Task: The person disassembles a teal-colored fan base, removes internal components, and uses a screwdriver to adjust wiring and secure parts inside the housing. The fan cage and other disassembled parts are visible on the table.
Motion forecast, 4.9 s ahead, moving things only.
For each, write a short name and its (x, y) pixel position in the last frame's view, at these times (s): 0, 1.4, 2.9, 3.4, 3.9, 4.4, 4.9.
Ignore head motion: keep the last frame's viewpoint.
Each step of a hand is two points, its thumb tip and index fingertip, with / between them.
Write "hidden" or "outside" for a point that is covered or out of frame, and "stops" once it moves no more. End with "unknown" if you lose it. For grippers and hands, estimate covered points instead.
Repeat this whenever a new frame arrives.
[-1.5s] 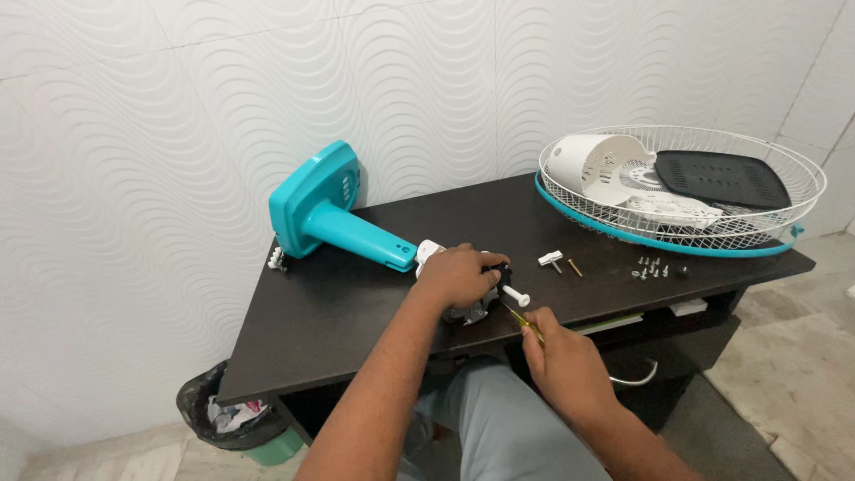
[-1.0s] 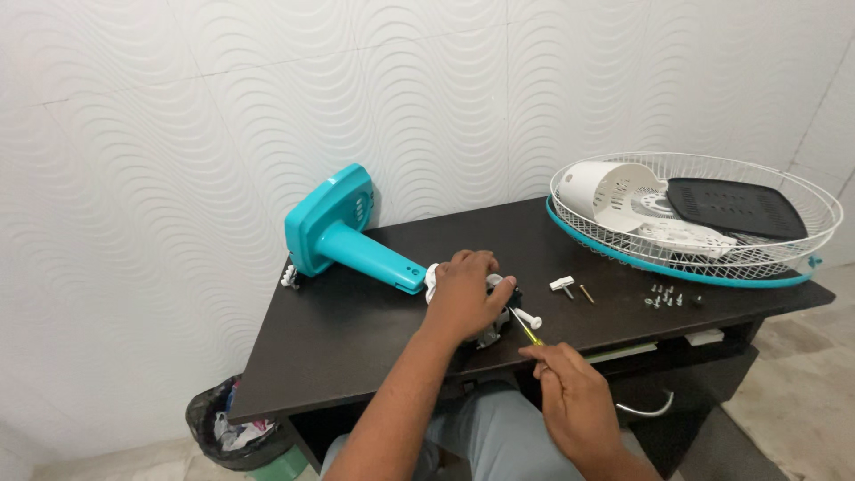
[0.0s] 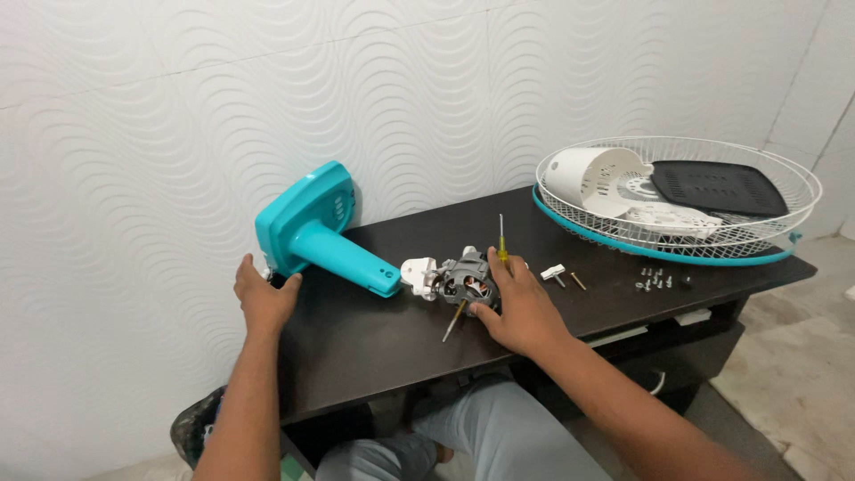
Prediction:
teal fan base: (313, 230) (310, 268) (411, 285) (429, 281) stops
grey fan motor: (464, 281) (466, 232) (469, 205) stops
yellow screwdriver: (502, 249) (495, 229) (543, 273) stops
black push-button switch assembly: (253, 296) (253, 296) (395, 376) (440, 364) (463, 362) (400, 318) (393, 310)
left hand: (299, 277)/(243, 255) (313, 299)/(283, 292) (361, 309)/(358, 309) (357, 324)/(330, 312) (464, 387)/(464, 343) (401, 319)/(409, 316) (376, 314)/(354, 304)
right hand: (473, 308)/(495, 249) (469, 265)/(483, 226) (443, 414)/(407, 376) (466, 386)/(464, 329) (488, 339)/(481, 322) (450, 326)/(445, 309) (405, 326)/(410, 288)

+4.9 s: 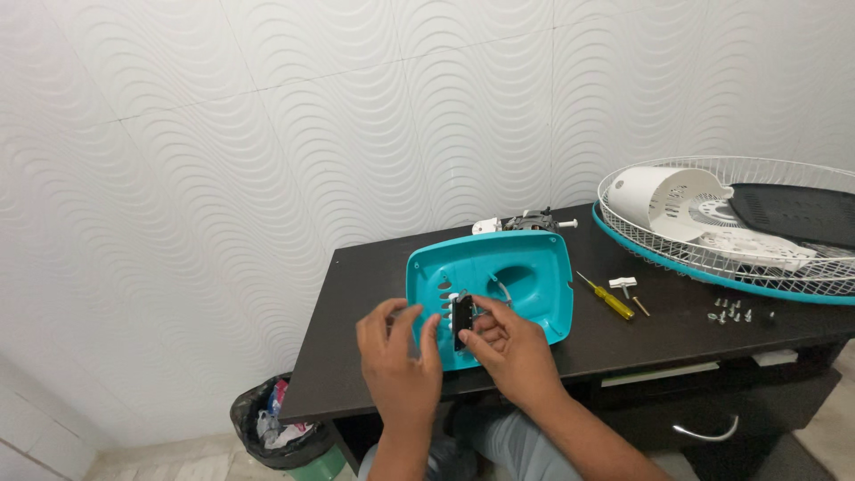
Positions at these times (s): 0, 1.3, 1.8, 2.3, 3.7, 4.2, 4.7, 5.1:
black push-button switch assembly: (462, 321) (458, 307) (456, 307) (456, 309) (440, 307) stops
left hand: (436, 322)/(417, 310) (455, 315)/(442, 290) (456, 314)/(443, 290) (459, 318)/(442, 291) (457, 318)/(434, 296) stops
right hand: (463, 337)/(470, 300) (469, 320)/(475, 282) (466, 331)/(457, 288) (469, 334)/(451, 292) (756, 328)/(762, 315) (768, 329)/(774, 317) (753, 323)/(756, 307) (754, 323)/(756, 316)

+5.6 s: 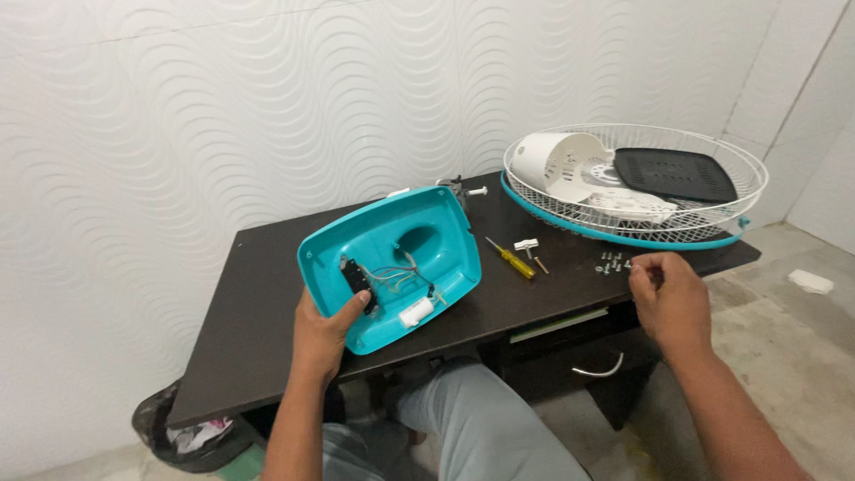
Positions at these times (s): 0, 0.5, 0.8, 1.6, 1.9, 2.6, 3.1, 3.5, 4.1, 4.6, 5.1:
small silver screw: (629, 267) hidden hidden hidden hidden (375, 316) stops
right hand: (636, 270)/(642, 268) (413, 320)/(414, 308) (380, 314)/(375, 312) (379, 325)/(381, 315) (382, 324)/(384, 316) (378, 328)/(380, 315) (374, 335)/(371, 319) (374, 326)/(377, 314) (373, 327)/(381, 317) (369, 325)/(380, 317) (367, 329)/(376, 307)

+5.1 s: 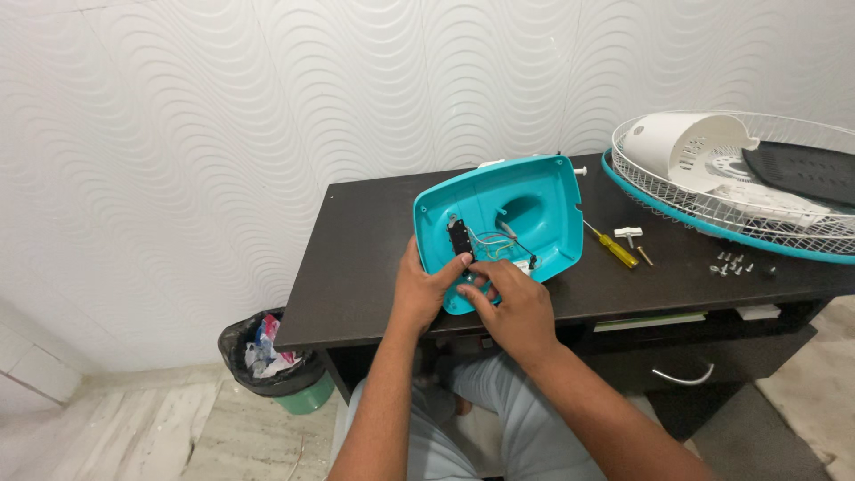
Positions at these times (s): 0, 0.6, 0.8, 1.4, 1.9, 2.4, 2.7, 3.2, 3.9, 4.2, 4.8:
right hand: (462, 288)/(473, 268) (465, 290)/(470, 279) (469, 286)/(472, 274) (473, 284)/(476, 272) (469, 283)/(477, 274) (469, 285)/(475, 276) (470, 285)/(477, 274) (472, 286)/(477, 276) (607, 286)/(601, 276) (734, 279)/(739, 268) (735, 264)/(739, 258)

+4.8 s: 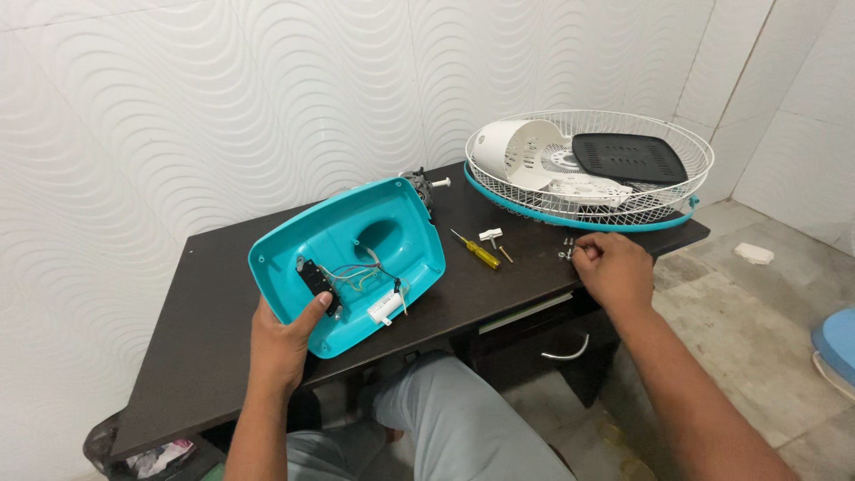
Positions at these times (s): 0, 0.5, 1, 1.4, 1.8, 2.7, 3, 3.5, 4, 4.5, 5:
small silver screw: hidden hidden hidden hidden (575, 244) (313, 274) (301, 272) stops
right hand: (577, 251)/(579, 245) (574, 253)/(578, 246) (573, 253)/(574, 241) (574, 253)/(576, 244) (578, 244)/(582, 240) (317, 278)/(318, 264) (309, 269)/(306, 261) (309, 266)/(309, 257) (307, 267)/(308, 260) (303, 267)/(312, 264) (305, 272)/(301, 261)

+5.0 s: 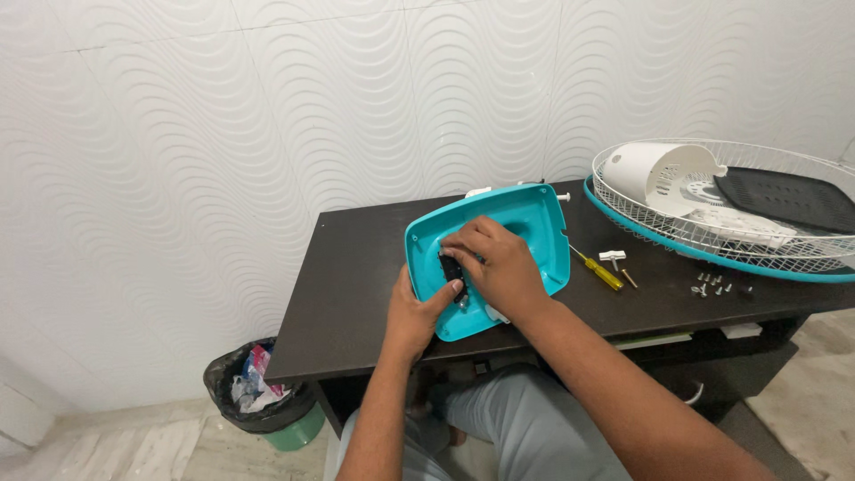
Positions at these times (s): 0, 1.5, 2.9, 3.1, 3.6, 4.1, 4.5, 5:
yellow screwdriver: (598, 269) (598, 269) (598, 269) (598, 269) (599, 272) (591, 276) (617, 279) (500, 337)
right hand: (448, 253)/(446, 242) (441, 259)/(452, 244) (444, 260)/(445, 249) (441, 255)/(451, 252) (593, 266)/(584, 258) (599, 291)/(606, 274) (633, 287)/(641, 285) (503, 350)/(504, 326)

